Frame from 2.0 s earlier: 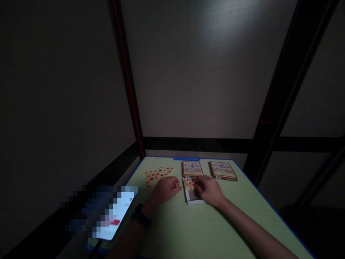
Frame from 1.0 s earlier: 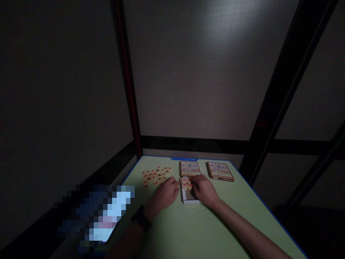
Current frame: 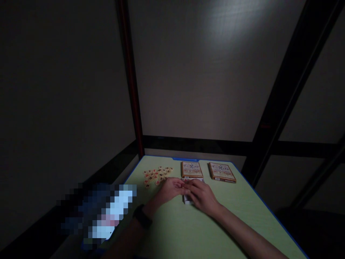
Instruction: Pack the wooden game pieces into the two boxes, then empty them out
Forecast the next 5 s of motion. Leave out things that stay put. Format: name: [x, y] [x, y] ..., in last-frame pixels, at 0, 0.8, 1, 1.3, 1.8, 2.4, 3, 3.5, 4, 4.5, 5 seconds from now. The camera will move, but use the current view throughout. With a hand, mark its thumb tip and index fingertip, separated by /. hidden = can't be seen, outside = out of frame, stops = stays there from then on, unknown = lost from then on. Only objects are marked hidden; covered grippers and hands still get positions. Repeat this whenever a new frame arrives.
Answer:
round wooden game piece: [183, 185] [196, 178] [196, 178] [190, 184] [169, 194] stops
round wooden game piece: hidden hidden hidden hidden hidden hidden [158, 165] [190, 188] [189, 190] [186, 192] [186, 192]
round wooden game piece: hidden hidden hidden hidden hidden hidden hidden hidden [155, 170] [180, 175] [181, 180]
left hand: [191, 193]/[186, 187] [183, 191]/[179, 195] [183, 190]/[179, 196] [176, 180]/[175, 187] [145, 175]/[147, 176] [145, 178]/[146, 178] [146, 180]/[145, 179] [144, 180]/[146, 179] [155, 172]/[157, 170] [181, 177]/[184, 175] [180, 181]/[184, 178]
right hand: [186, 192]/[181, 186] [193, 179]/[192, 176] [193, 179]/[192, 177] [187, 187]/[185, 183] [173, 195]/[171, 198] [157, 171]/[155, 170] [160, 169]/[158, 168] [190, 188]/[186, 186] [193, 194]/[190, 194] [192, 197]/[186, 197] [191, 196]/[186, 197]

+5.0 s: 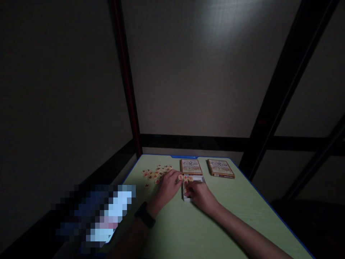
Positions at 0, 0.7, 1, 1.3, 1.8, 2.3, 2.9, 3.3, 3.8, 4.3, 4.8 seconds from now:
round wooden game piece: [181, 178] [184, 180] [185, 184] [186, 185] [188, 189] stops
left hand: [180, 179]/[184, 176] [183, 184]/[186, 175] [187, 187]/[188, 175] [188, 188]/[187, 175] [178, 188]/[177, 188] [180, 192]/[181, 195] [181, 192]/[181, 195] [183, 189]/[181, 195] [172, 174]/[173, 180] [168, 185]/[168, 184] [166, 192]/[168, 191]
right hand: [191, 194]/[186, 194] [189, 188]/[184, 181] [187, 186]/[182, 179] [187, 188]/[180, 179] [190, 192]/[185, 190] [191, 195]/[184, 192] [192, 195]/[184, 191] [193, 195]/[184, 189] [193, 194]/[183, 187] [192, 193]/[184, 184] [191, 187]/[184, 182]

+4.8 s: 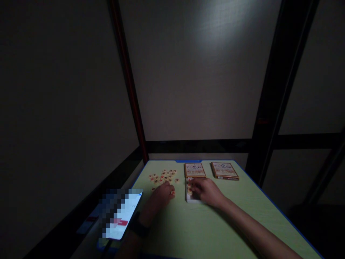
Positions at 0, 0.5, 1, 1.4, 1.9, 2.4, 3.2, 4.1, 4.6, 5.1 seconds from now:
round wooden game piece: [173, 194] [173, 194] [173, 194] [173, 194] [173, 194] [173, 194] [173, 195] [190, 179] [185, 176] [180, 173]
round wooden game piece: hidden hidden hidden hidden hidden hidden hidden [195, 180] [198, 190] [199, 190]
left hand: [171, 195]/[174, 194] [150, 189]/[155, 190] [160, 188]/[161, 188] [164, 190]/[168, 188] [166, 187]/[170, 187] [168, 185]/[169, 186] [171, 194]/[173, 195] [191, 182]/[192, 176] [186, 177]/[184, 178] [183, 176]/[182, 171]
right hand: [194, 189]/[188, 185] [192, 187]/[188, 187] [195, 184]/[192, 187] [196, 183]/[193, 186] [199, 178]/[195, 180] [199, 179]/[196, 180] [199, 179]/[196, 182] [195, 181]/[195, 176] [202, 191]/[197, 191] [204, 193]/[198, 190]

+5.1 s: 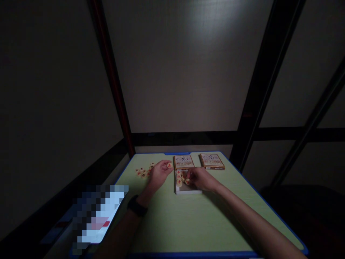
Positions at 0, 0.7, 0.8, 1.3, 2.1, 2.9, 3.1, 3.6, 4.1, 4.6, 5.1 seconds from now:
round wooden game piece: [169, 165] [172, 169] [173, 169] [175, 172] [176, 175] [178, 175] [178, 178] hidden hidden hidden hidden
left hand: [172, 169]/[171, 164] [175, 171]/[174, 167] [176, 172]/[175, 168] [178, 175]/[177, 172] [178, 178]/[178, 175] [180, 180]/[180, 175] [175, 182]/[175, 181] [176, 186]/[176, 185] [176, 186]/[176, 184] [154, 174]/[155, 175] [155, 188]/[156, 187]
right hand: [193, 184]/[187, 181] [190, 186]/[188, 185] [190, 186]/[187, 185] [189, 188]/[187, 188] [187, 186]/[187, 188] [183, 179]/[187, 176] [187, 182]/[187, 182] [188, 186]/[187, 184] [190, 186]/[186, 184] [190, 181]/[185, 179] [187, 173]/[185, 174]

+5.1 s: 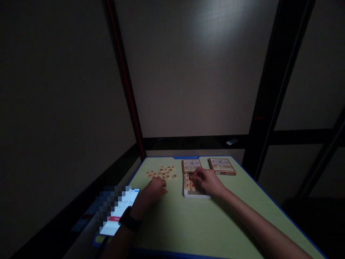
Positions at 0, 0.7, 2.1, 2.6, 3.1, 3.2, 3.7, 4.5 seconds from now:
round wooden game piece: hidden hidden hidden [158, 171] [168, 168] [179, 171] [189, 175] [194, 173]
left hand: [165, 191]/[165, 190] [161, 185]/[162, 186] [157, 173]/[160, 171] [157, 175]/[160, 171] [167, 171]/[168, 169] [178, 173]/[180, 170] [189, 177]/[191, 174] [185, 176]/[186, 171]
right hand: [196, 177]/[194, 178] [195, 176]/[194, 178] [195, 178]/[193, 181] [195, 178]/[193, 181] [194, 176]/[193, 178] [192, 176]/[191, 175] [192, 175]/[190, 172] [194, 171]/[191, 168]

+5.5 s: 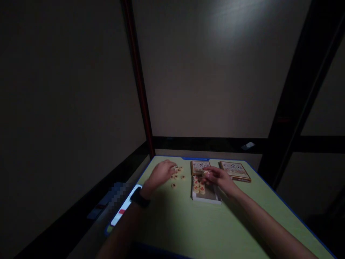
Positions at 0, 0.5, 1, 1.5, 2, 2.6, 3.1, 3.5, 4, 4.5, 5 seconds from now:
round wooden game piece: [206, 173] [207, 176] [207, 175] [201, 180] [180, 184] [178, 186] [178, 184] [179, 185] [179, 186] [195, 193] [197, 193]
left hand: [174, 172]/[177, 168] [155, 175]/[158, 177] [158, 175]/[158, 177] [166, 182]/[167, 185] [168, 184]/[170, 182] [168, 183]/[171, 183] [167, 184]/[171, 185] stops
right hand: [203, 174]/[202, 171] [202, 175]/[203, 174] [202, 174]/[203, 173] [196, 182]/[195, 180] [182, 185]/[177, 186] [180, 188]/[177, 189] [182, 184]/[176, 187] [180, 182]/[176, 185] [182, 186]/[176, 187] [198, 193]/[196, 196] [200, 198]/[196, 197]

